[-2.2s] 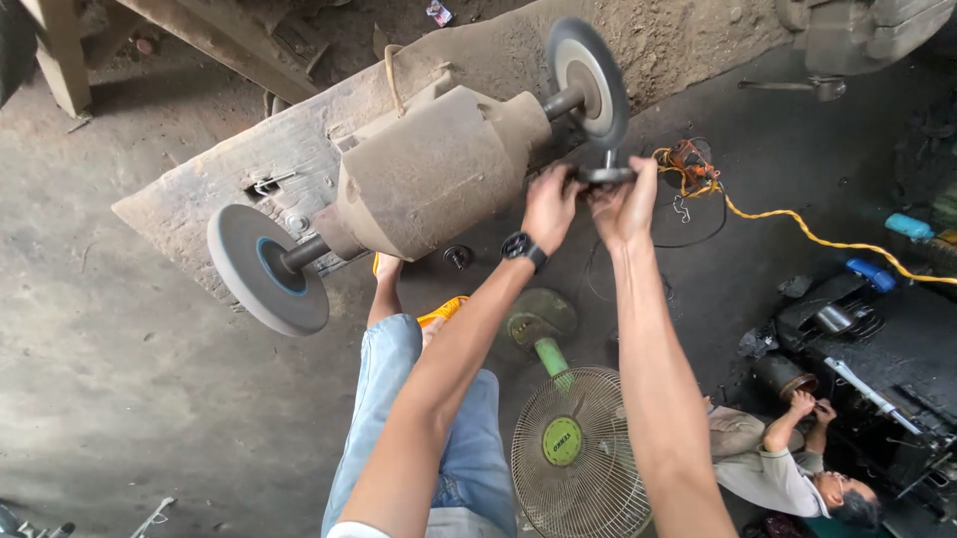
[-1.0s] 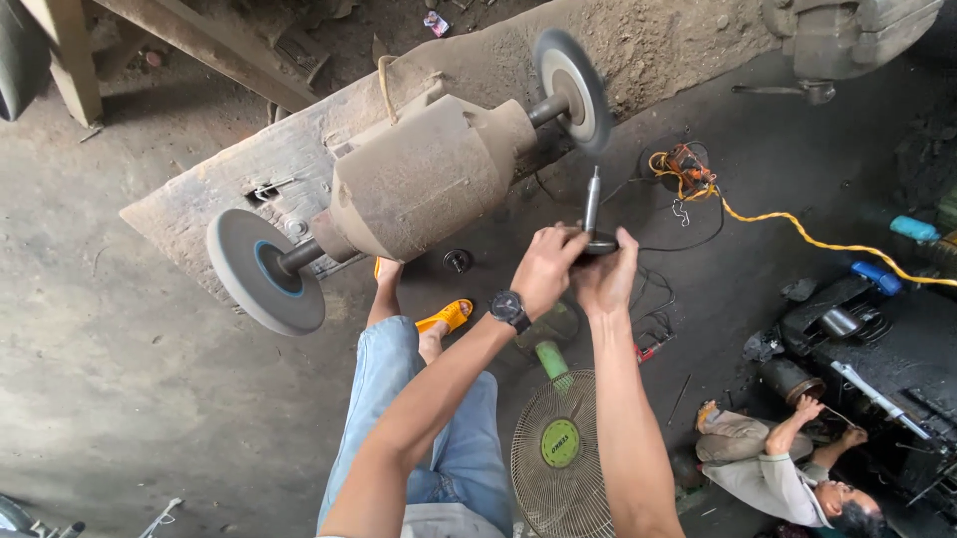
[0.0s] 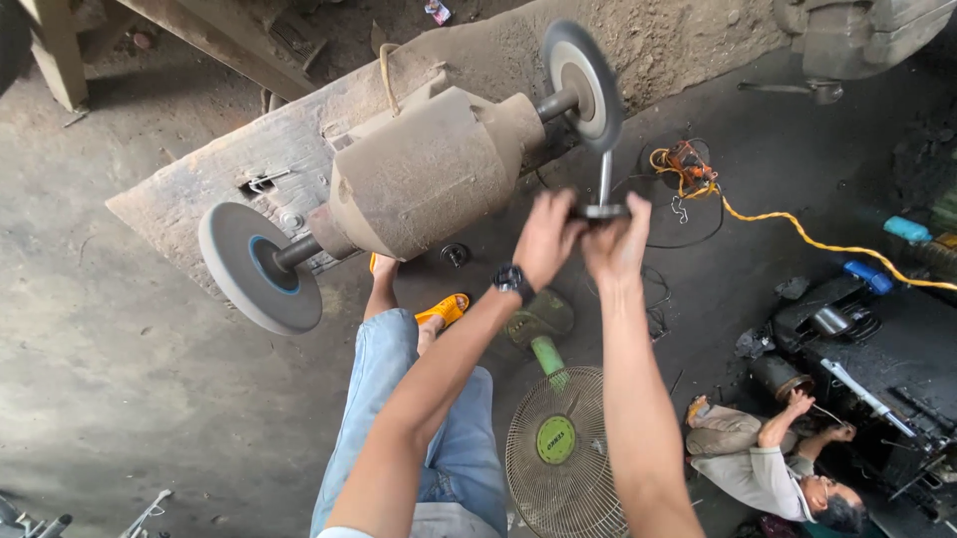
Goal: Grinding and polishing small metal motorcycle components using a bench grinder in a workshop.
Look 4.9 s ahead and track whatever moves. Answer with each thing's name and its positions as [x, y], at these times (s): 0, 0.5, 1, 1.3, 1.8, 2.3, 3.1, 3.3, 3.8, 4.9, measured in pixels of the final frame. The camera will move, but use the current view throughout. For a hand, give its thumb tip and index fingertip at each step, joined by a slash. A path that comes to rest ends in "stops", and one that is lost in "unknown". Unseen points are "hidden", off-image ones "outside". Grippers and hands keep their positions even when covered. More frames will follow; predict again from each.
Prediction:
steel crankshaft half (disc with shaft): [603, 209] [598, 229] [605, 160] [598, 224] [606, 158] [577, 310] [635, 129] [633, 148] stops
left hand: [587, 217]/[585, 192] [572, 231]/[584, 219] [574, 166]/[570, 162] [569, 226]/[584, 215] [572, 173]/[565, 162] [560, 302]/[577, 283] [586, 154]/[583, 143] [587, 167]/[580, 161] stops
right hand: [629, 190]/[599, 190] [623, 217]/[592, 213] [626, 143]/[604, 151] [623, 215]/[597, 211] [630, 140]/[607, 146] [589, 292]/[581, 290] [635, 144]/[643, 155] [631, 165]/[636, 171] [633, 176]/[637, 175] [624, 177]/[632, 174]

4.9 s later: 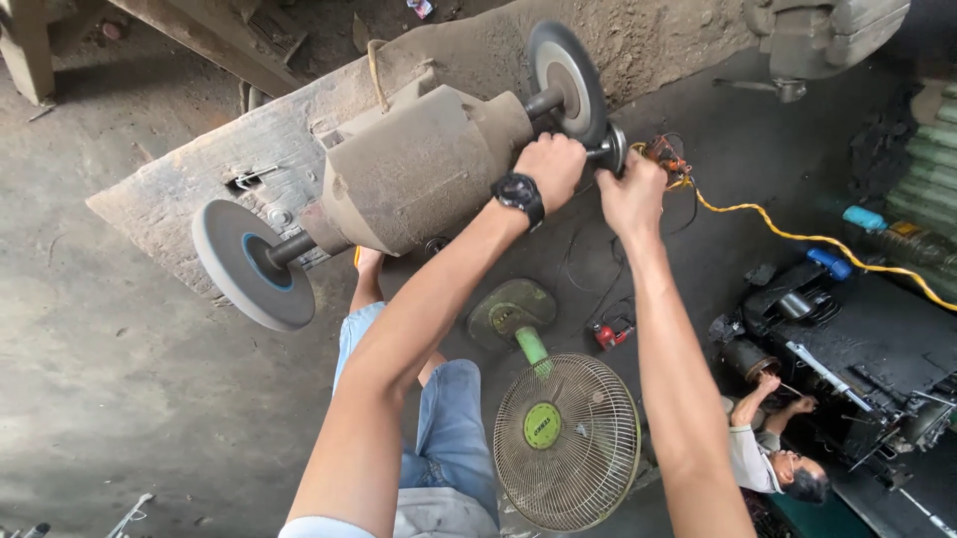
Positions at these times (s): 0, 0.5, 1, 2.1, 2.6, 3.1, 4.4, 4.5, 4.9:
steel crankshaft half (disc with shaft): [613, 149] [615, 148] [599, 158] [552, 164] [564, 173] [591, 174] [584, 172] [562, 164] [602, 244]
left hand: [575, 167]/[567, 165] [574, 169]/[564, 166] [562, 175]/[555, 175] [537, 175]/[534, 169] [557, 172]/[556, 159] [568, 176]/[564, 175] [572, 168]/[563, 165] [552, 167]/[544, 173] [574, 226]/[593, 204]
right hand: [603, 176]/[611, 173] [613, 163]/[616, 163] [599, 172]/[606, 170] [543, 176]/[561, 182] [570, 174]/[583, 181] [579, 180]/[574, 194] [573, 179]/[575, 183] [553, 174]/[556, 178] [587, 240]/[578, 223]

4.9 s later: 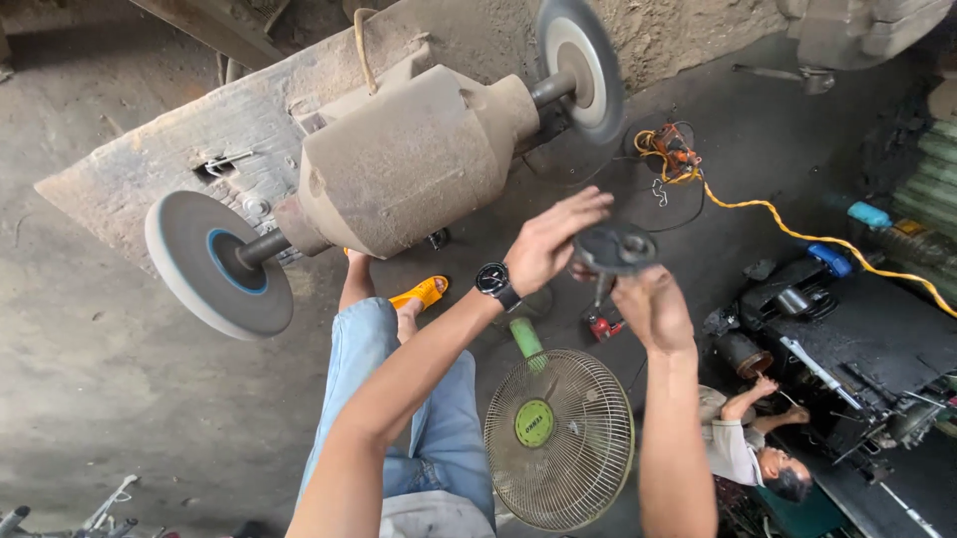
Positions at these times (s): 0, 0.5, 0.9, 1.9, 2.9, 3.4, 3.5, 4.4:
steel crankshaft half (disc with shaft): [615, 250] [622, 152] [615, 161] [578, 144] [589, 147] [580, 184] [569, 164] [598, 166]
left hand: [585, 229]/[608, 205] [580, 161]/[586, 163] [576, 171]/[584, 170] [565, 137]/[572, 134] [582, 149]/[572, 143] [592, 224]/[566, 180] [583, 192]/[561, 172] [602, 196]/[582, 162]
right hand: [598, 243]/[588, 223] [584, 169]/[612, 150] [587, 172]/[608, 160] [572, 146]/[576, 120] [618, 182]/[600, 168] [586, 184]/[598, 171] [575, 170]/[583, 153] [592, 177]/[605, 156]

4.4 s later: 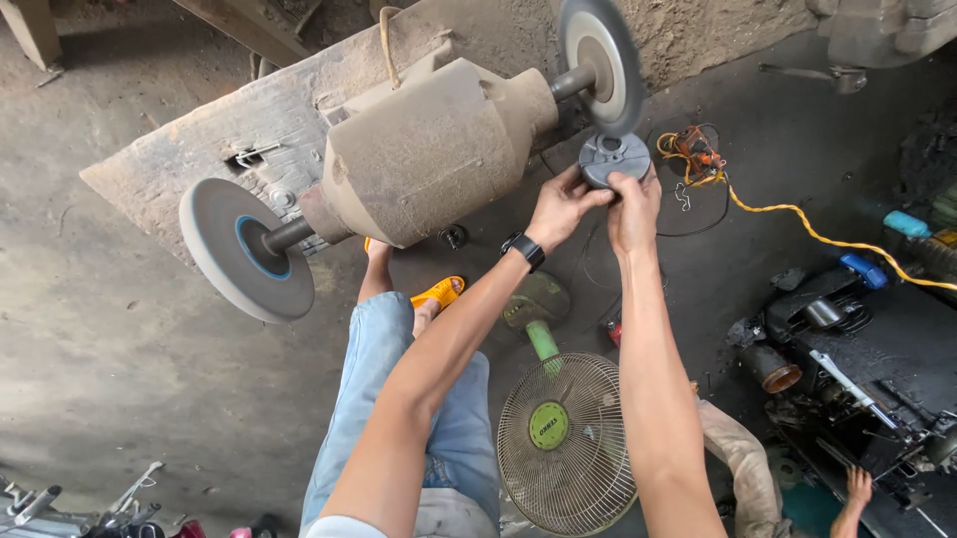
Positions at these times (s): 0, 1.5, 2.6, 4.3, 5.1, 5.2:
steel crankshaft half (disc with shaft): [615, 160] [573, 297] [196, 420] hidden outside outside
steel crankshaft half (disc with shaft): [455, 236] [455, 236] [416, 254] outside outside outside
left hand: [618, 191]/[599, 157] [567, 332]/[558, 284] [192, 407]/[192, 408] unknown
right hand: [608, 170]/[622, 149] [565, 316]/[585, 291] [416, 266]/[426, 267] outside outside outside

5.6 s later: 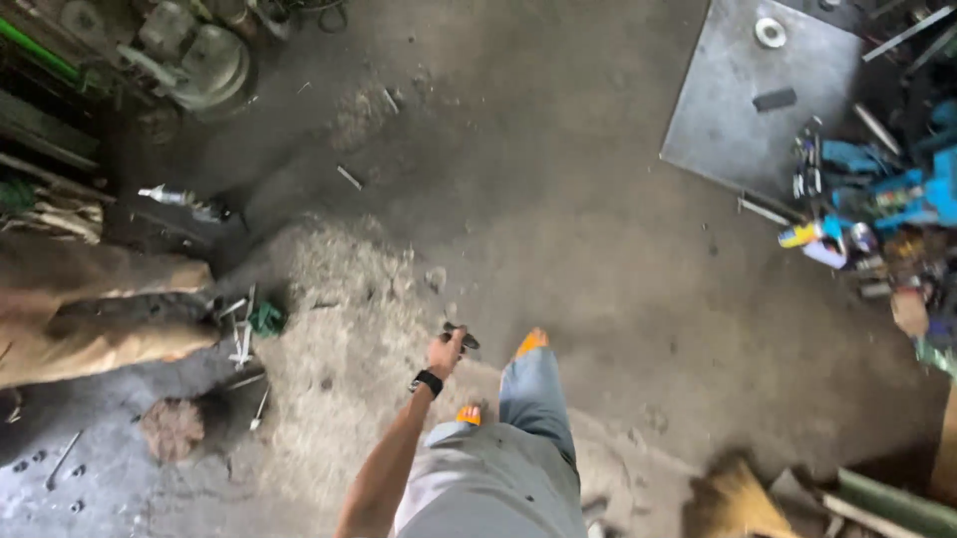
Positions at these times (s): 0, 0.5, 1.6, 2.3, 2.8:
steel crankshaft half (disc with shaft): [459, 338] [463, 229] outside outside outside
left hand: [464, 332]/[462, 344] [456, 212]/[473, 232] outside outside outside

